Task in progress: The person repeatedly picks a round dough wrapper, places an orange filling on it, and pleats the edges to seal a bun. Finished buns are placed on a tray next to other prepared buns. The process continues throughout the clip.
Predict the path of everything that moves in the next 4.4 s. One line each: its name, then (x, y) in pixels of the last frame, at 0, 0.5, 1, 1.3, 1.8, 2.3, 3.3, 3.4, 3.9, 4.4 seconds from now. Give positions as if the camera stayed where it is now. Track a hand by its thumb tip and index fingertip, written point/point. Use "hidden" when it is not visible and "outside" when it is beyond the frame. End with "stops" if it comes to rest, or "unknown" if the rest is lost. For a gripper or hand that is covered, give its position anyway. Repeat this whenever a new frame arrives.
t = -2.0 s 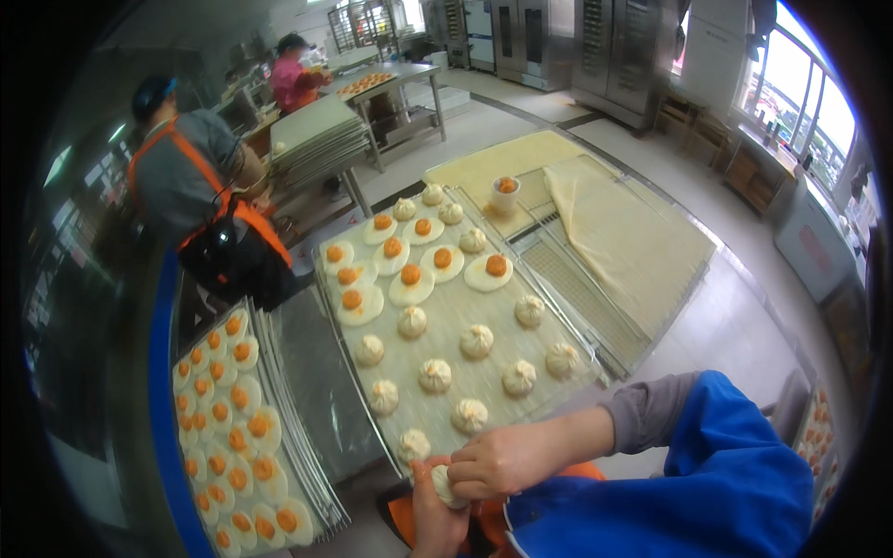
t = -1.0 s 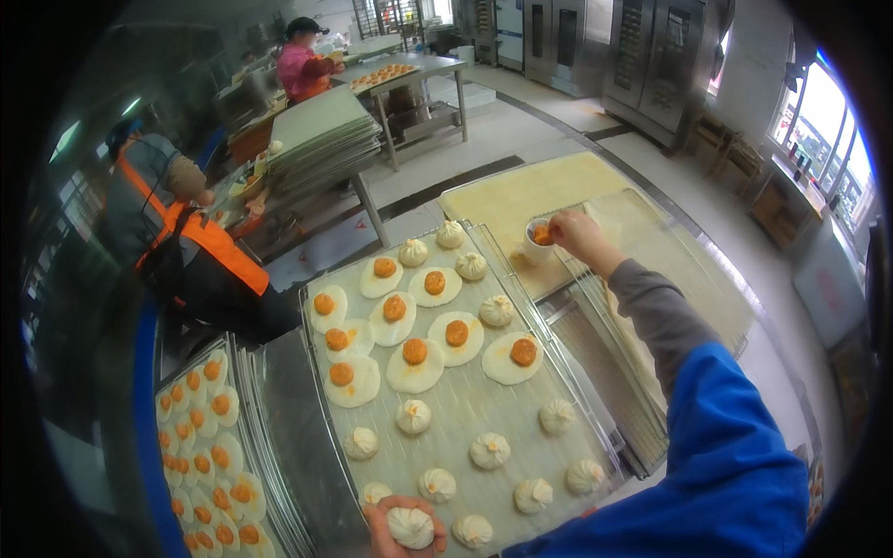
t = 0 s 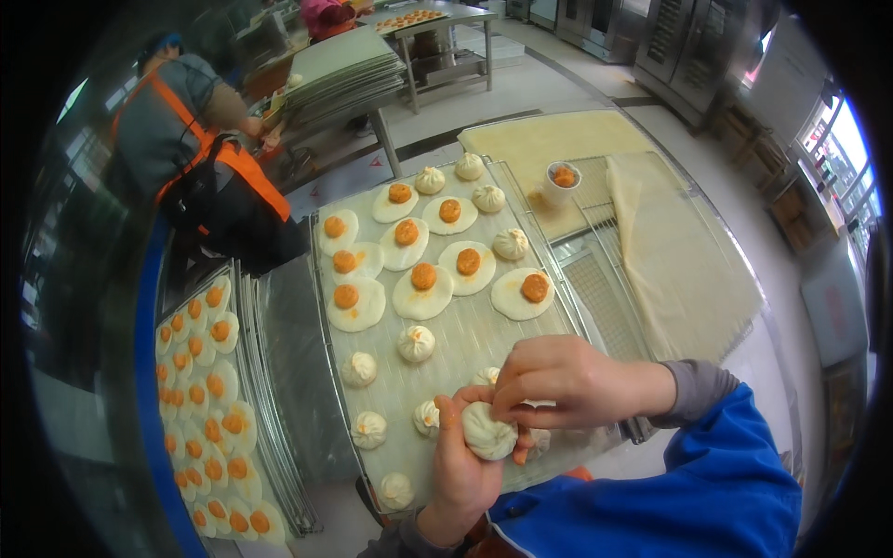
pleated white bun: (488, 431) (487, 439) (469, 334) stops
dough wrapper with orange filling: (523, 293) (523, 293) (523, 293) (523, 293) (523, 293) (522, 294) (536, 285) (532, 297) (491, 437) (488, 491)
pleated white bun: (488, 379) (488, 379) (488, 379) (488, 379) (493, 398) (504, 395) stops
left hand: (423, 397)/(492, 397) (426, 409)/(490, 394) (429, 360)/(408, 321) (433, 364)/(416, 328) (435, 368)/(409, 324) (515, 316)/(498, 292) (534, 294)/(513, 270) (537, 296)/(532, 279) (500, 430)/(493, 414) (503, 485)/(483, 463)
right hand: (513, 422)/(504, 410) (510, 455)/(474, 416) (477, 359)/(455, 322) (493, 351)/(472, 314) (511, 416)/(483, 396) (540, 295)/(533, 281) (554, 274)/(543, 272) (560, 289)/(547, 285) (520, 437)/(513, 430) (512, 479)/(502, 462)

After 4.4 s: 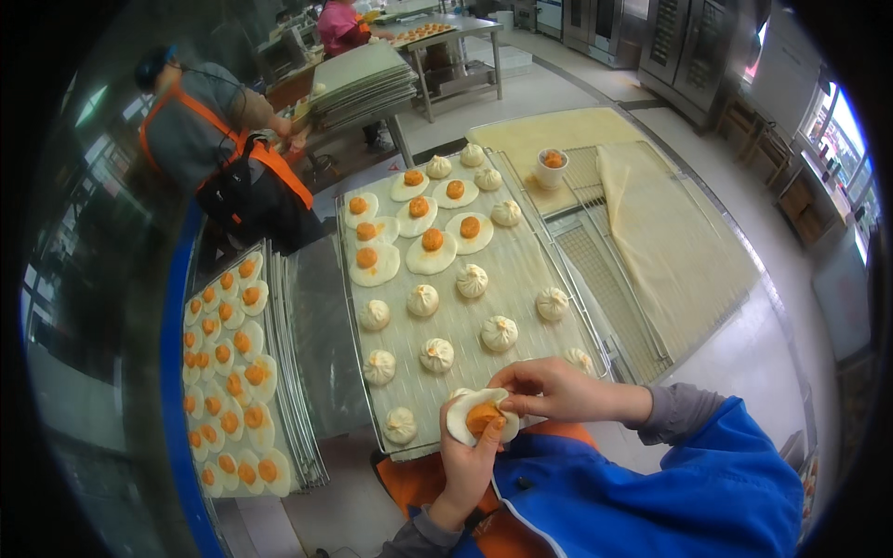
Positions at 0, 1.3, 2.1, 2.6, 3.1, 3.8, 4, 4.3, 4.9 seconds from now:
dough wrapper with orange filling: (481, 417) (478, 421) (468, 407) (461, 397) (453, 398) (456, 394) (454, 393) (453, 393) (446, 412)
left hand: (497, 416)/(479, 396) (480, 420)/(482, 390) (464, 405)/(461, 368) (459, 384)/(455, 356) (430, 369)/(460, 354) (403, 377)/(455, 360) (412, 366)/(459, 356) (411, 370)/(458, 361) (417, 390)/(464, 382)
right hand: (504, 406)/(495, 392) (496, 408)/(484, 394) (489, 406)/(475, 394) (473, 381)/(451, 376) (472, 386)/(451, 379) (480, 382)/(458, 375) (481, 382)/(460, 374) (482, 386)/(451, 371) (482, 404)/(468, 397)

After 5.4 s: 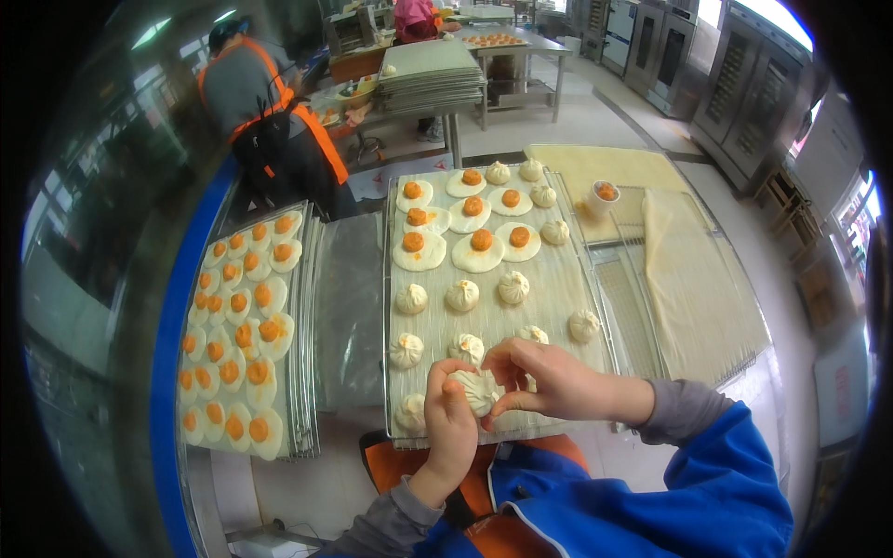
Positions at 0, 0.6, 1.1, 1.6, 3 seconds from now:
dough wrapper with orange filling: (477, 392) (492, 353) (488, 333) (478, 346) (542, 333)
left hand: (452, 378)/(475, 371) (443, 328)/(494, 336) (456, 291)/(491, 309) (446, 309)/(476, 320) (493, 296)/(540, 296)
right hand: (497, 402)/(496, 384) (518, 372)/(523, 361) (606, 193)/(605, 186) (611, 200)/(610, 198) (571, 344)/(549, 280)

